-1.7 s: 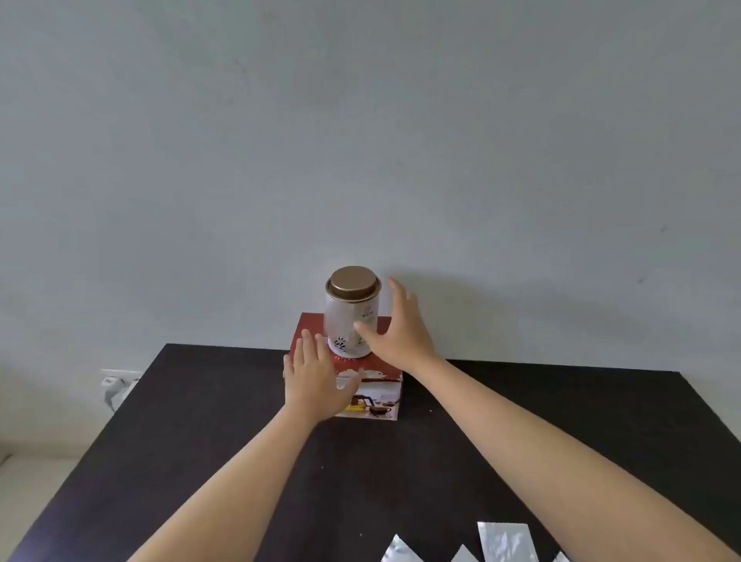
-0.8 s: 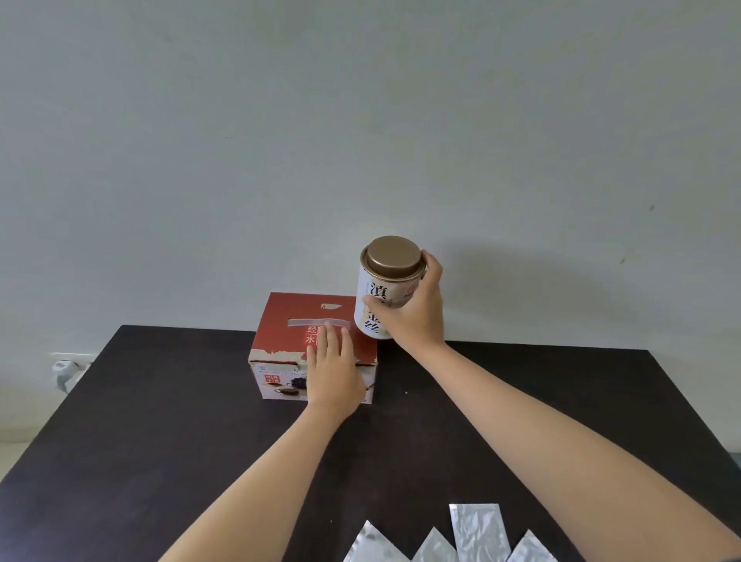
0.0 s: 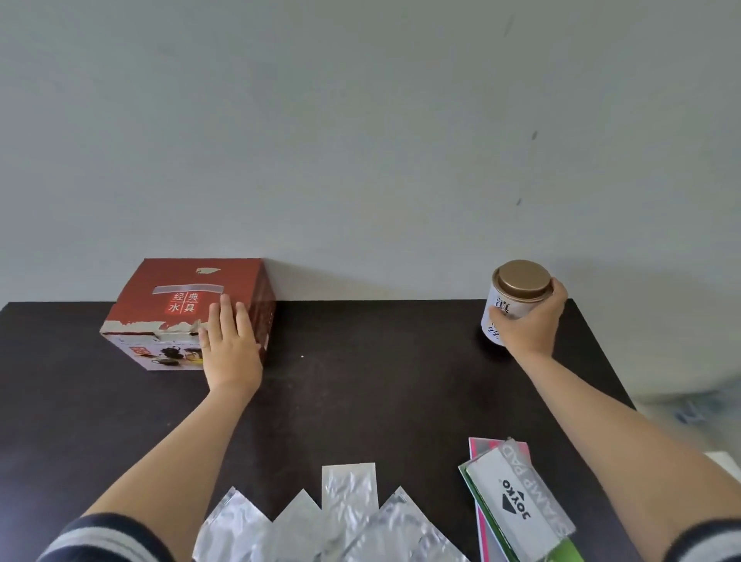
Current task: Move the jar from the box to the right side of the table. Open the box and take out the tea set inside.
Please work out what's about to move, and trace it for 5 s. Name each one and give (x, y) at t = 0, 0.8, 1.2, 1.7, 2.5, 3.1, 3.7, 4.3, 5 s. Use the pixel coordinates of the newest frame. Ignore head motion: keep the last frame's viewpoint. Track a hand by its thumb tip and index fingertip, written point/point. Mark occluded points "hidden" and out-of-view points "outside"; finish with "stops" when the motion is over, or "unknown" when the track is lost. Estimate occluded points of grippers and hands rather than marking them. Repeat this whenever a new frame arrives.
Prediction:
white tea jar with gold lid: (515, 302) (494, 297) stops
left hand: (256, 350)/(234, 305) (255, 353)/(234, 311) (255, 354)/(234, 311) (261, 347)/(236, 306) (151, 333)/(125, 308) (150, 332)/(120, 310) (150, 331)/(119, 311) (147, 329)/(117, 311) (143, 324)/(108, 312)
right hand: (491, 308)/(546, 279) (472, 306)/(525, 280) (479, 307)/(539, 280) (417, 338)/(465, 335) (208, 329)/(230, 306) (206, 335)/(221, 312) (196, 376)/(198, 337) (201, 382)/(198, 347) (224, 338)/(238, 316)

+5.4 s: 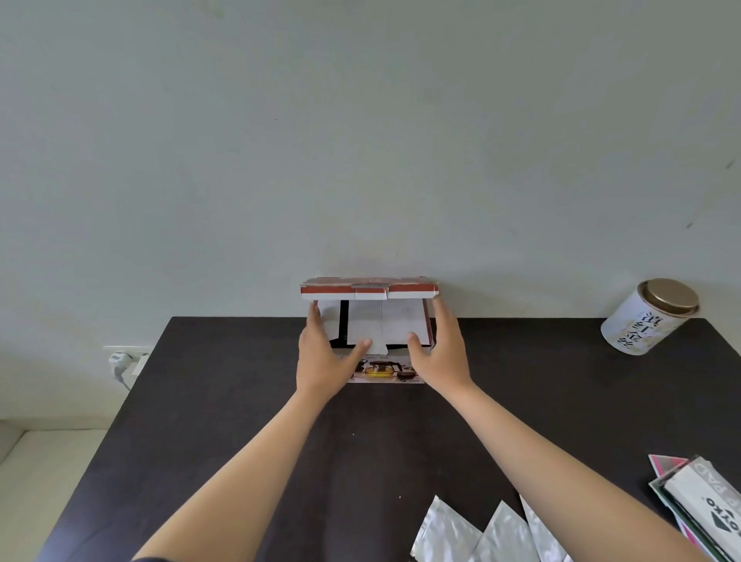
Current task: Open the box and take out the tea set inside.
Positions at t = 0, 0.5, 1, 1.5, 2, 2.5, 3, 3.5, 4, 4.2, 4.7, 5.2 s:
red cardboard tea set box: (370, 329) (371, 329) (365, 365) (368, 358) (371, 354) (368, 384) (365, 408) stops
left hand: (369, 338)/(315, 301) (370, 354)/(336, 321) (361, 398)/(331, 360) (361, 401)/(320, 348) (351, 371)/(318, 324) (350, 415)/(311, 359) (349, 436)/(309, 374) (348, 434)/(310, 375) (350, 442)/(309, 377) (351, 443)/(310, 378) (352, 440)/(310, 378) (345, 432)/(310, 376)
right hand: (407, 331)/(426, 291) (396, 337)/(402, 314) (396, 383)/(420, 337) (405, 290)/(436, 266) (384, 326)/(418, 286) (381, 357)/(414, 315) (383, 371)/(411, 337) (387, 448)/(410, 380) (387, 436)/(411, 385) (419, 424)/(425, 400) (473, 439)/(521, 410) (428, 417)/(440, 385)

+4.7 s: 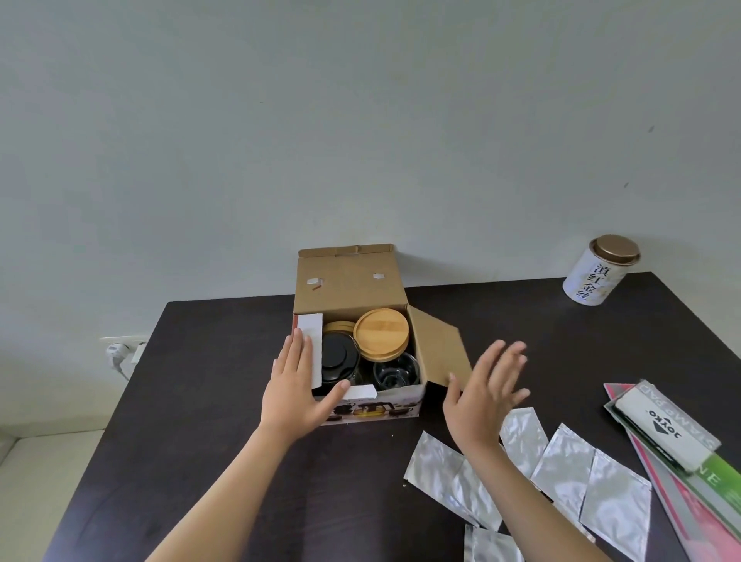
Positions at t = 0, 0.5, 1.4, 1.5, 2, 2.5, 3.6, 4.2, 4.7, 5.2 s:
stack of round wooden saucers: (381, 334) (381, 334) (381, 334) (381, 334) (381, 334) (381, 334) (371, 325) (440, 296) (480, 335) (477, 337)
left hand: (347, 379)/(306, 334) (340, 371)/(305, 332) (354, 404)/(306, 324) (355, 401)/(323, 327) (352, 400)/(306, 336) (335, 378)/(269, 343) (360, 405)/(276, 342) stops
right hand: (452, 375)/(491, 347) (412, 359)/(422, 333) (400, 355)/(411, 329) (400, 355)/(409, 328) (401, 357)/(411, 327) (401, 357)/(411, 327) (358, 359)/(383, 304) (426, 327)/(449, 275) (461, 361)/(489, 324) (465, 367)/(493, 314)

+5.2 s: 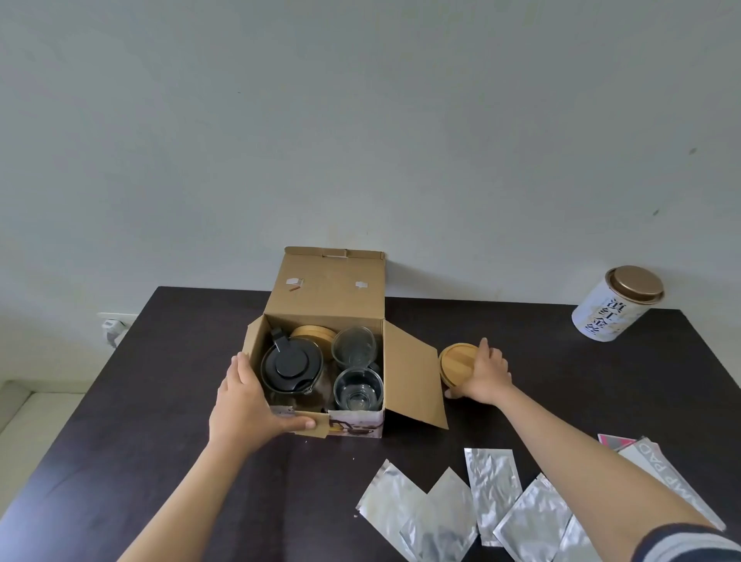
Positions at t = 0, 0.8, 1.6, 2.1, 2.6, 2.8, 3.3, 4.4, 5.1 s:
red cardboard tea set box: (323, 362) (320, 365) (320, 364) (323, 365) (323, 366) (322, 368) (325, 363) (287, 360) (284, 361)
glass teapot with black lid: (292, 369) (286, 368) (288, 366) (290, 364) (292, 348) (303, 324) (379, 281) (401, 331) (406, 328)
left hand: (317, 426)/(244, 350) (314, 424)/(243, 348) (314, 427)/(236, 344) (315, 428)/(251, 355) (314, 429)/(244, 354) (314, 428)/(248, 347) (317, 426)/(255, 353) (271, 423)/(217, 354) (271, 423)/(210, 341)
right hand: (445, 394)/(486, 340) (285, 404)/(293, 330) (284, 396)/(295, 339) (290, 388)/(300, 316) (306, 357)/(314, 300) (316, 336)/(332, 283) (389, 292)/(409, 249) (383, 333)/(416, 294) (299, 352)/(296, 314)

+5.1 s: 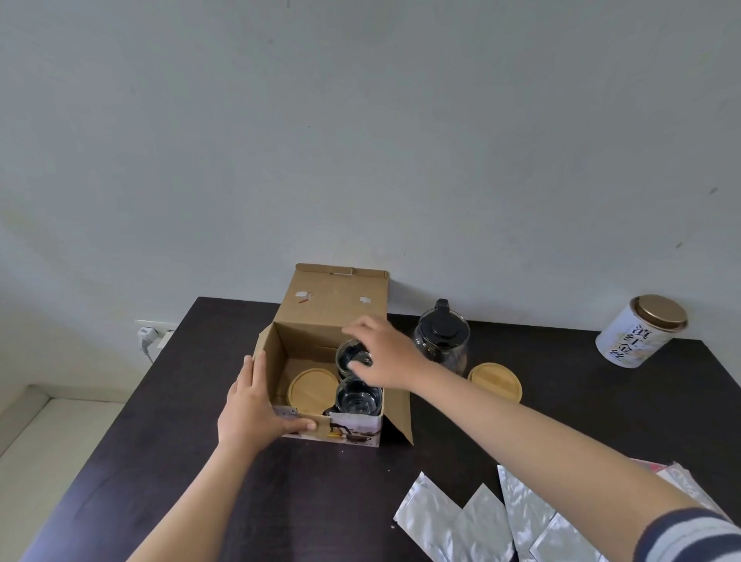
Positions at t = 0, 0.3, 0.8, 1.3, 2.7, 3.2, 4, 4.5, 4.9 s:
glass cup with black handle: (353, 358) (356, 357) (351, 350) (386, 314) (565, 336) stops
glass cup with black handle: (358, 399) (358, 399) (358, 399) (358, 399) (358, 399) (358, 399) (359, 367) (484, 341) (581, 382)
left hand: (318, 427)/(262, 347) (317, 426)/(260, 346) (318, 425)/(261, 347) (319, 430)/(262, 348) (322, 417)/(274, 355) (346, 439)/(322, 389) (357, 427)/(324, 404) (392, 428)/(362, 402) (402, 420)/(359, 398)
right hand: (347, 361)/(343, 325) (330, 364)/(361, 326) (331, 357)/(358, 325) (370, 316)/(395, 291) (531, 336)/(545, 310) (392, 378)/(382, 357) (380, 344)/(378, 353) (506, 323)/(495, 325) (606, 374)/(593, 377)

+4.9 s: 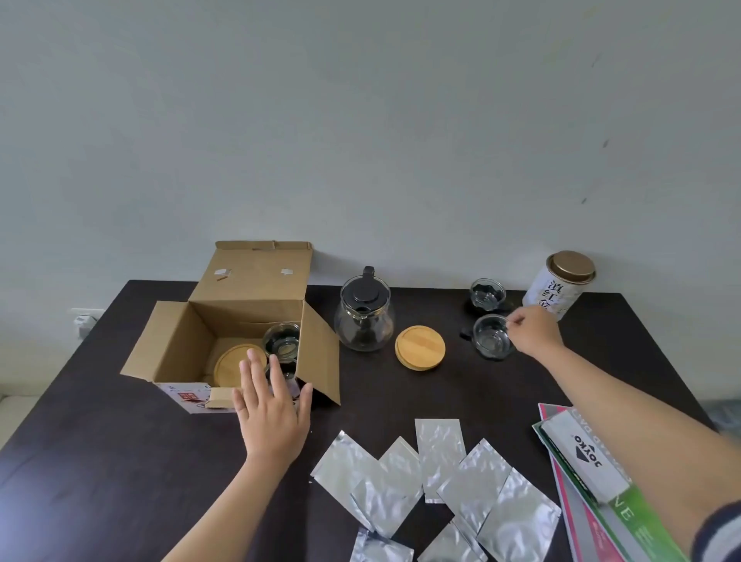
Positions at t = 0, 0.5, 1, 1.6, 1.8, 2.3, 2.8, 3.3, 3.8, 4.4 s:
glass cup with black handle: (491, 336) (499, 342) (497, 325) stops
glass cup with black handle: (281, 373) (281, 373) (281, 373) (281, 373) (281, 373) (271, 372) (267, 372) (266, 323) (452, 352) (502, 370)
left hand: (309, 382)/(275, 365) (303, 382)/(268, 367) (303, 382)/(267, 368) (303, 384)/(269, 371) (305, 382)/(266, 368) (302, 388)/(206, 382) (296, 383)/(205, 375) (300, 381)/(208, 373) (327, 371)/(287, 334) (325, 371)/(302, 337)
right hand: (516, 327)/(504, 330) (523, 340)/(512, 341) (471, 334)/(506, 313) (455, 320)/(485, 288) (350, 299)/(352, 272) (282, 370)/(246, 369) (280, 372)/(248, 369) (276, 337)/(249, 305) (457, 366)/(434, 340) (504, 389)/(494, 347)

